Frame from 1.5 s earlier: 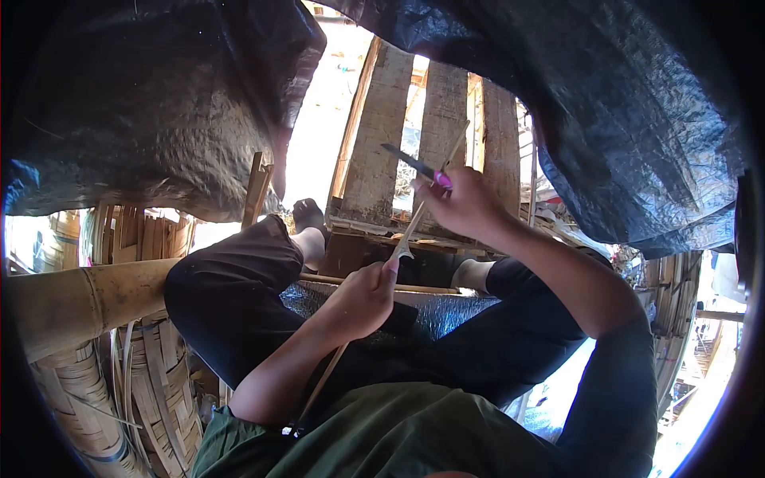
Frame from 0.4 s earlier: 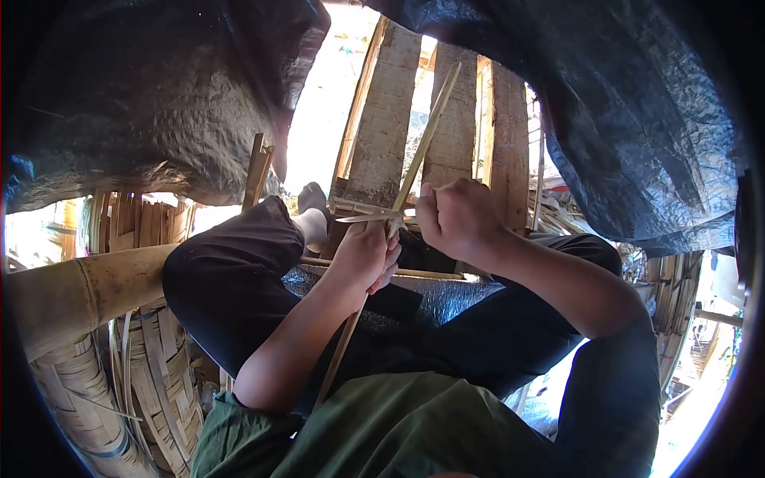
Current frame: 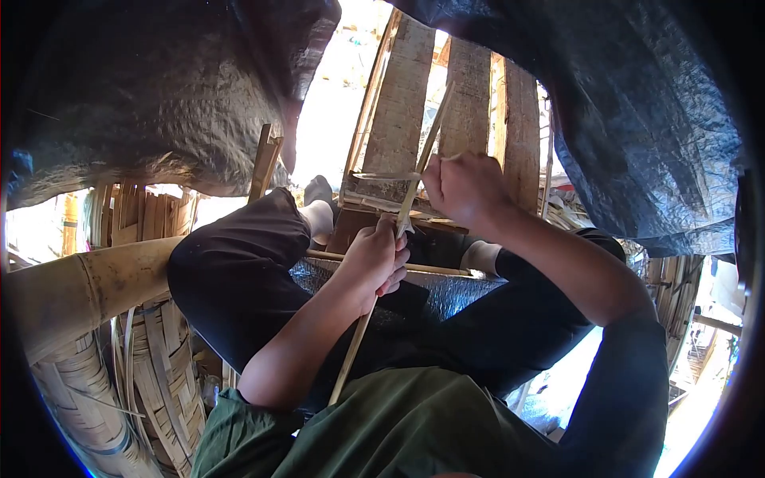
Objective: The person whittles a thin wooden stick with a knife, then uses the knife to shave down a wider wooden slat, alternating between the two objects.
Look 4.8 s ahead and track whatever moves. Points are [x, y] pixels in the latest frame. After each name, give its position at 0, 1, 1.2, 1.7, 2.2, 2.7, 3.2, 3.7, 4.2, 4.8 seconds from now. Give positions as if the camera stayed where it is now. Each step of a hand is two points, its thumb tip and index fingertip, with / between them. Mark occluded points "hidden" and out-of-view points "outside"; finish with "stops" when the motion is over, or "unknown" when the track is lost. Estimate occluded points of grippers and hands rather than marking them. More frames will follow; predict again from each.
knife with pink handle: [418, 177] [444, 150] [421, 209] [437, 199] [441, 206] [436, 205] [435, 215] [433, 212] [440, 199] [447, 188]
long thin bamboo slat: [396, 237] [397, 244] [396, 246] [406, 261] [412, 256] [412, 242] [407, 247] [408, 254] stops
left hand: [396, 221]/[399, 248] [396, 244]/[392, 266] [399, 250]/[393, 269] [407, 247]/[406, 278] [428, 238]/[428, 262] [423, 232]/[419, 258] [420, 236]/[409, 263] [421, 241]/[407, 267] [424, 235]/[418, 273] [422, 236]/[416, 274]
right hand: [430, 161]/[451, 193] [454, 150]/[469, 176] [439, 174]/[459, 202] [447, 178]/[469, 207] [445, 181]/[469, 216] [449, 210]/[459, 212] [446, 222]/[461, 221] [448, 210]/[461, 215] [454, 200]/[468, 211] [455, 188]/[473, 203]

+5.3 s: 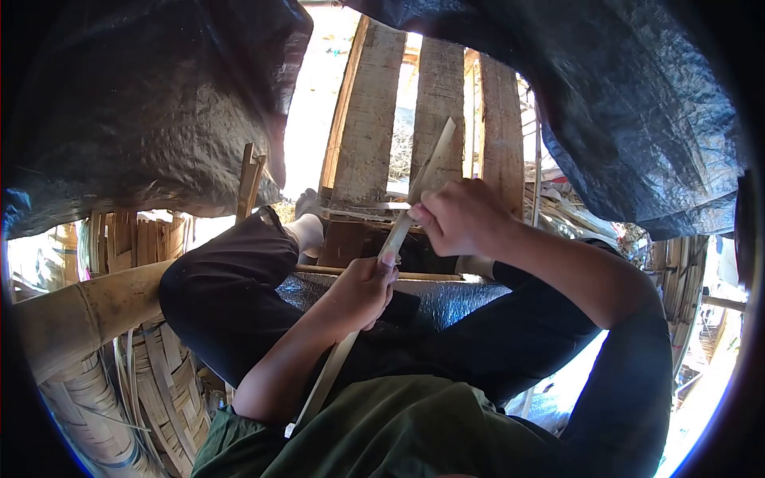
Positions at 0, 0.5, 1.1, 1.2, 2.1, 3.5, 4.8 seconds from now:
knife with pink handle: [409, 208] [435, 173] [409, 203] [429, 181] [433, 152] [413, 158] [451, 214]
long thin bamboo slat: [382, 268] [383, 266] [384, 268] [385, 266] [309, 232] [310, 238] [335, 234]
left hand: [395, 247]/[390, 285] [395, 249]/[390, 286] [396, 251]/[393, 287] [397, 252]/[394, 288] [307, 215]/[323, 255] [314, 218]/[327, 254] [339, 221]/[348, 257]
right hand: [419, 210]/[443, 218] [443, 171]/[464, 185] [424, 208]/[448, 214] [435, 183]/[458, 195] [442, 156]/[445, 164] [419, 181]/[426, 184] [469, 225]/[472, 224]

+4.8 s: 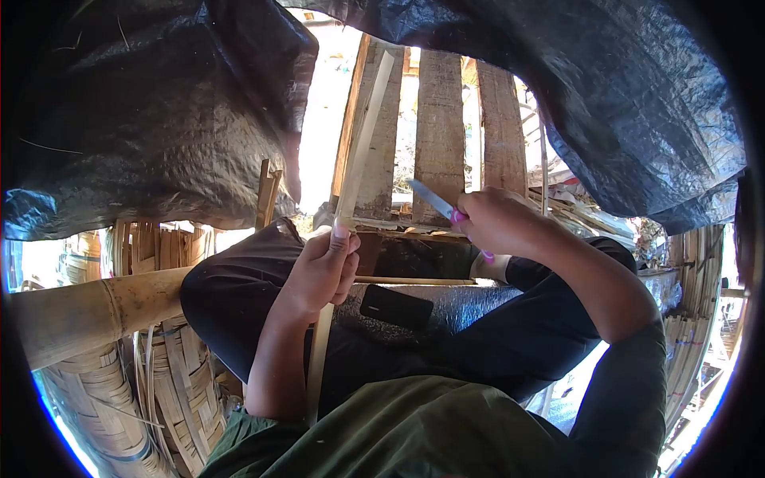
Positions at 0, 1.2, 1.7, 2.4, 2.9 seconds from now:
knife with pink handle: [452, 214] [482, 190] [497, 146] [504, 98] [529, 147]
long thin bamboo slat: [341, 233] hidden [364, 238] [387, 252] [388, 255]
right hand: [469, 223]/[472, 223] [495, 191]/[502, 192] [504, 148]/[519, 150] [509, 96]/[525, 117] [547, 153]/[558, 164]

